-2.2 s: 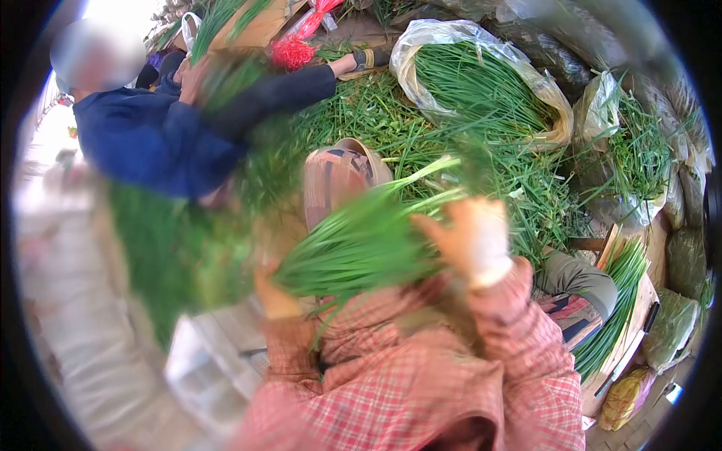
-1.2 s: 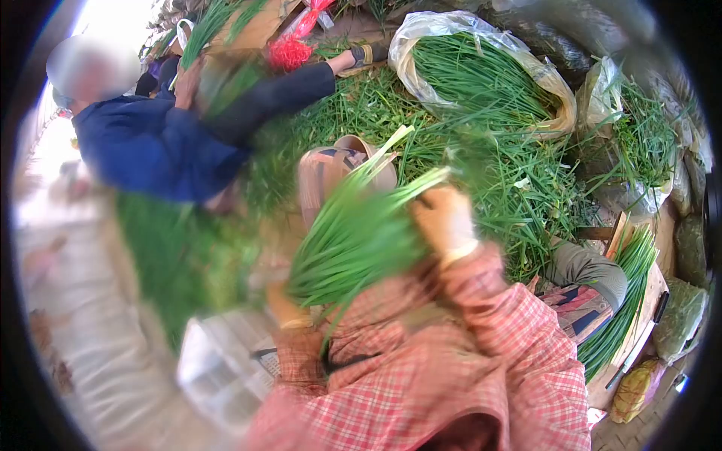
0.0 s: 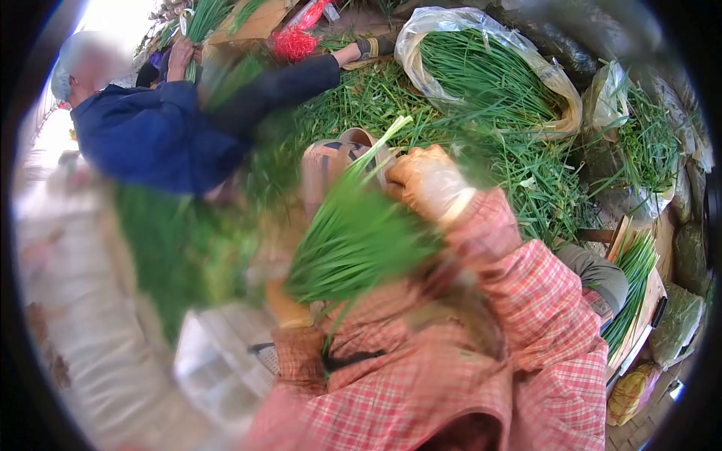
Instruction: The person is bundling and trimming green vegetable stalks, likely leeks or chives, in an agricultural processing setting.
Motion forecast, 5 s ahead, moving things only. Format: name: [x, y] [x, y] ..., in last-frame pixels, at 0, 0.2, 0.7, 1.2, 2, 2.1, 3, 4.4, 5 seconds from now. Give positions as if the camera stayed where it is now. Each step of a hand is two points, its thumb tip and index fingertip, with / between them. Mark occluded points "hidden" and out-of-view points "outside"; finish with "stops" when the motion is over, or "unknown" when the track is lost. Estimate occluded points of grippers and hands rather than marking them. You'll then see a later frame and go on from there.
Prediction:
bunch of green chives: [352, 239] [358, 233] [352, 236] [357, 236] [362, 240] [362, 240] hidden [588, 242] [589, 242]
left hand: [277, 277]/[287, 265] [281, 273]/[292, 261] [293, 284]/[308, 273] [284, 277]/[297, 267] [286, 267]/[300, 261] [288, 267]/[302, 261] unknown
right hand: [386, 184]/[392, 179] [423, 148]/[428, 145] [479, 214]/[489, 187] [531, 184]/[530, 183] [464, 285]/[456, 281] [514, 275]/[508, 276] [545, 382]/[366, 336] [534, 337]/[537, 306] [543, 341]/[541, 319]

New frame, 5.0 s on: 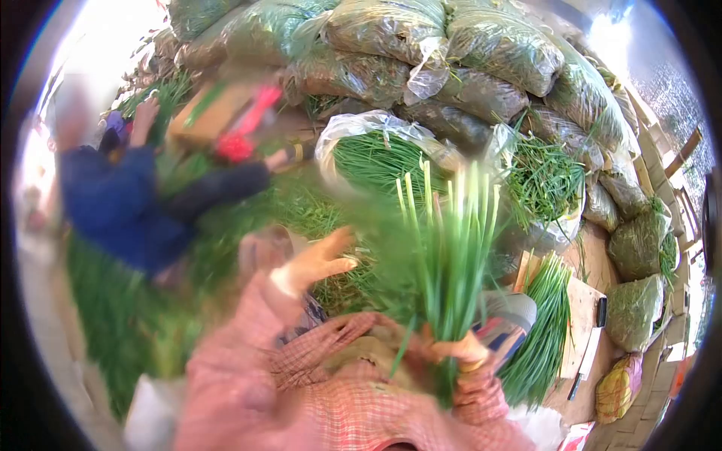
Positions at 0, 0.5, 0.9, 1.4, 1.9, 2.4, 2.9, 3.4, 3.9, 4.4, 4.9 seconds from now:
bunch of green chives: [449, 271] [384, 284] [388, 294] [384, 293] [387, 301] [384, 306] [396, 318] [408, 320] [399, 312] [328, 245] [305, 264]
left hand: [353, 262]/[358, 228] [364, 231]/[399, 221] [388, 239]/[407, 239] [399, 254]/[412, 246] [411, 247]/[411, 245] [411, 273]/[418, 245] [383, 233]/[390, 248] [402, 257]/[407, 253] [367, 237]/[368, 235] [233, 201]/[236, 204] [278, 211]/[274, 213]
right hand: [433, 351]/[427, 336] [390, 370]/[379, 347] [470, 253]/[469, 224] [370, 212]/[372, 204] [366, 225]/[376, 213] [375, 261]/[365, 263] [393, 282]/[397, 272] [404, 273]/[406, 276] [466, 236]/[463, 243] [516, 270]/[506, 284] [314, 241]/[318, 226]

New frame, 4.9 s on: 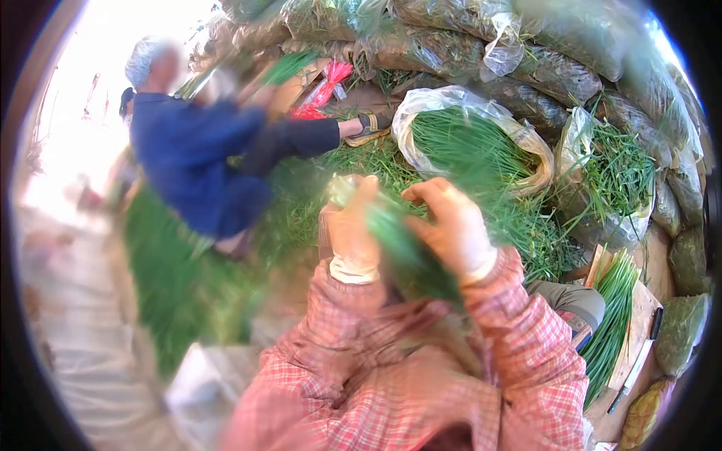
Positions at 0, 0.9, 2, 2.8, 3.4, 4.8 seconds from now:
bunch of green chives: [397, 239] [422, 195] [611, 318] [606, 312] [616, 309] [609, 311]
bunch of green chives: [611, 321] [611, 321] [645, 322] hidden hidden hidden
left hand: [371, 181]/[366, 184] [297, 115]/[303, 121] [615, 264]/[611, 266] [616, 266]/[608, 259] [632, 296]/[622, 280] [616, 282]/[615, 282]
right hand: [410, 216]/[415, 200] [559, 203]/[562, 179] [637, 327]/[656, 313] [636, 291]/[643, 294] [635, 303]/[641, 303] [643, 300]/[643, 303]

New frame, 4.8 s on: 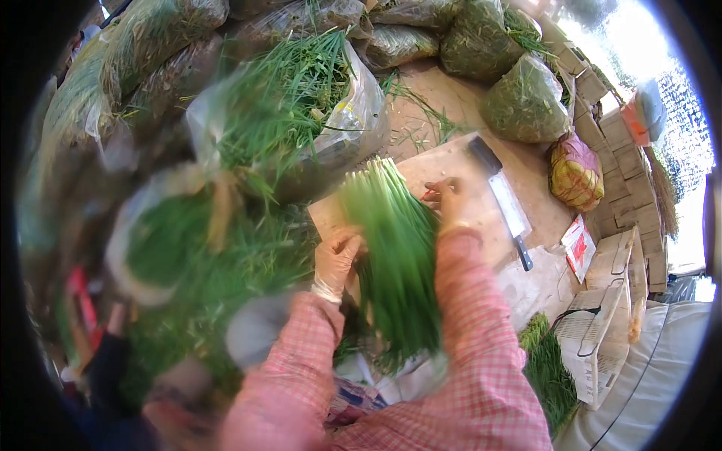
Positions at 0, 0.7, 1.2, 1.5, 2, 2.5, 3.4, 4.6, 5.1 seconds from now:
bunch of green chives: [395, 254] [394, 255] [395, 256] [392, 257] [390, 264] [398, 272] [405, 273] [418, 242] [426, 254]
left hand: [360, 238]/[361, 234] [354, 236]/[345, 221] [354, 236]/[356, 232] [367, 235]/[369, 236] [383, 240]/[381, 238] [406, 209]/[401, 210] [404, 209]/[401, 208] [402, 233]/[412, 205] [409, 233]/[418, 205]
right hand: [438, 180]/[442, 181] [427, 191]/[426, 192] [429, 191]/[428, 195] [423, 194]/[426, 200] [406, 208]/[407, 211] [405, 207]/[407, 210] [411, 211]/[409, 209] [363, 234]/[368, 225] [346, 270]/[334, 263]

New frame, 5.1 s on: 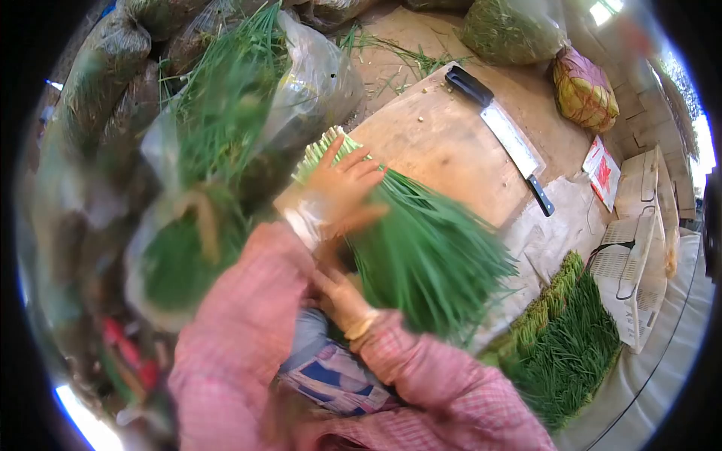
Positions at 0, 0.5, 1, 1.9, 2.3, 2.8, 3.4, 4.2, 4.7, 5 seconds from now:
bunch of green chives: [406, 231] [417, 238] [380, 176] [456, 164] [559, 200] [443, 219] [434, 236] [420, 211] [432, 175] [415, 189]
left hand: [379, 210]/[383, 172] [407, 218]/[385, 208] [319, 297]/[271, 155] [379, 276]/[383, 189] [544, 246]/[524, 175] [436, 155]/[427, 134] [378, 258]/[395, 215] [372, 209]/[369, 184] [363, 191]/[356, 171] [364, 190]/[359, 175]
right hand: [312, 272]/[303, 264] [370, 258]/[358, 241] [295, 300]/[290, 237] [387, 261]/[391, 219] [497, 226]/[486, 193] [460, 246]/[422, 238] [389, 285]/[385, 280] [374, 288]/[373, 288] [363, 203]/[362, 207] [370, 268]/[368, 264]

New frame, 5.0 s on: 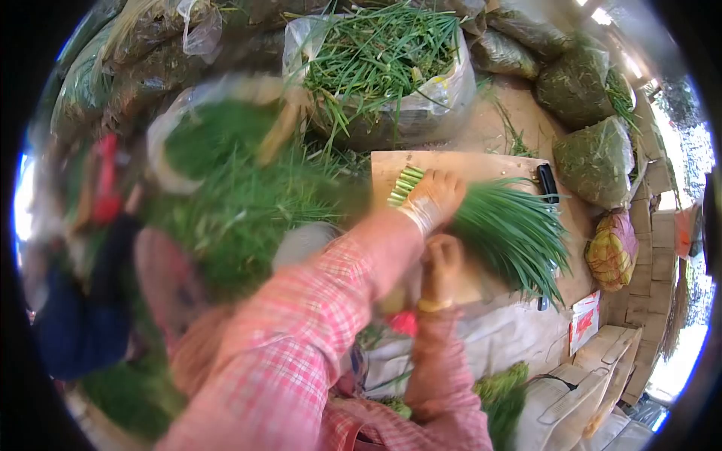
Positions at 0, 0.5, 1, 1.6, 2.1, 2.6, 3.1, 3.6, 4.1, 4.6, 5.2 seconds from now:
bunch of green chives: [485, 220] [470, 229] [448, 289] [387, 367] [347, 358] [331, 356] [323, 352] [339, 353] [320, 382] [290, 369] [265, 390]
red binding band: hidden [456, 224] [458, 243] [433, 288] [387, 298] [371, 303] [363, 293] [376, 313] [375, 345] [341, 343] [332, 368]
left hand: [450, 195]/[454, 183] [477, 314]/[482, 292] [444, 267]/[462, 267] [375, 323]/[438, 336] [329, 326]/[378, 344] [317, 326]/[364, 326] [334, 369]/[342, 337] [308, 338]/[367, 342] [292, 379]/[392, 356] [277, 321]/[360, 244] [239, 360]/[380, 256]
right hand: [426, 249]/[425, 245] [493, 202]/[492, 192] [397, 381]/[407, 341] [422, 330]/[461, 315] [355, 342]/[403, 328] [342, 334]/[376, 331] [329, 320]/[365, 312] [407, 324]/[434, 279] [387, 296]/[387, 276] [304, 329]/[316, 308] [275, 308]/[277, 283]

